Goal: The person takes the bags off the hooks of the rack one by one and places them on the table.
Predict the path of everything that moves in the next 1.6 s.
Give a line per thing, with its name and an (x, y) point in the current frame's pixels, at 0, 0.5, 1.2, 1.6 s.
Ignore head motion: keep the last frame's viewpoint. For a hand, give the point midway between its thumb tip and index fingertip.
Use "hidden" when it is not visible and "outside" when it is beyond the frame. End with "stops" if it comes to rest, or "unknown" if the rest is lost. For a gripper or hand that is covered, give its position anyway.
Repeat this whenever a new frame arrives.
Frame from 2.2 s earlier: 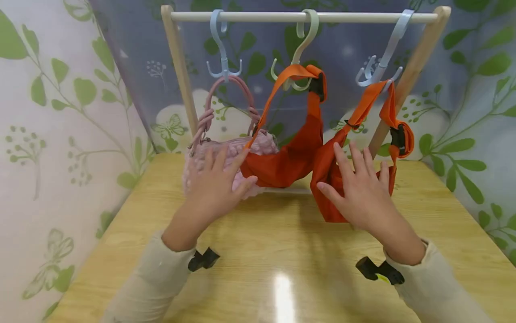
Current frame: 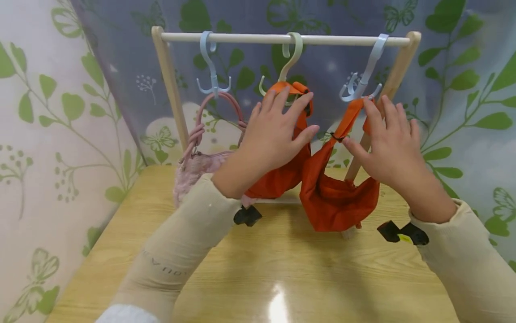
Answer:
left hand: (313, 113) (338, 110) (342, 111) (344, 116)
right hand: (351, 120) (362, 92) (376, 54) (370, 47)

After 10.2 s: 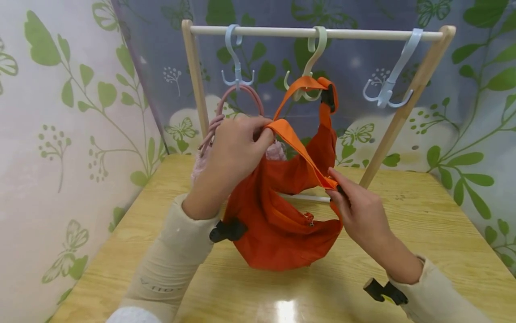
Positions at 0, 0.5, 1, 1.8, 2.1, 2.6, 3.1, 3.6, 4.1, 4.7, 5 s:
orange crescent bag: (281, 231) (287, 228) (306, 240) (317, 244) (328, 245) (356, 247) (388, 249) (401, 252) (407, 265) (401, 263) (398, 262)
left hand: (273, 130) (263, 141) (269, 161) (281, 170) (291, 171) (316, 174) (349, 176) (360, 186) (359, 198) (349, 200) (345, 202)
right hand: (324, 179) (337, 171) (354, 158) (369, 160) (378, 159) (403, 155) (440, 150) (450, 157) (445, 174) (418, 187) (411, 193)

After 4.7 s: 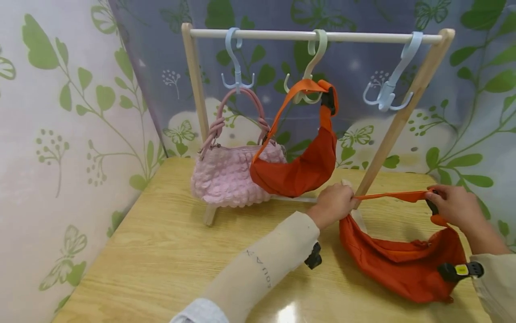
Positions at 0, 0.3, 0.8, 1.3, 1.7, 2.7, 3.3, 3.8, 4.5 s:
orange crescent bag: (402, 265) (399, 264) (393, 261) (392, 260) (392, 259) (385, 248) stops
left hand: (350, 202) (346, 204) (337, 205) (336, 206) (341, 204) (344, 163) (331, 118) (321, 69) (319, 46)
right hand: (418, 188) (411, 194) (400, 202) (398, 203) (397, 203) (386, 157) (355, 136) (338, 115) (325, 101)

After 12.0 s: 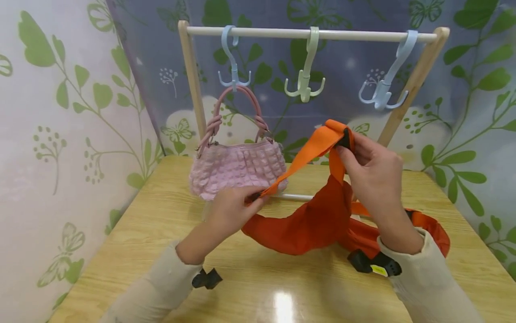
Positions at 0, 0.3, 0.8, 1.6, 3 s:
orange crescent bag: (306, 224) (299, 230) (288, 238) (284, 256) (292, 253)
left hand: (268, 196) (259, 186) (251, 180) (251, 191) (263, 203)
right hand: (336, 139) (336, 147) (337, 170) (338, 193) (328, 190)

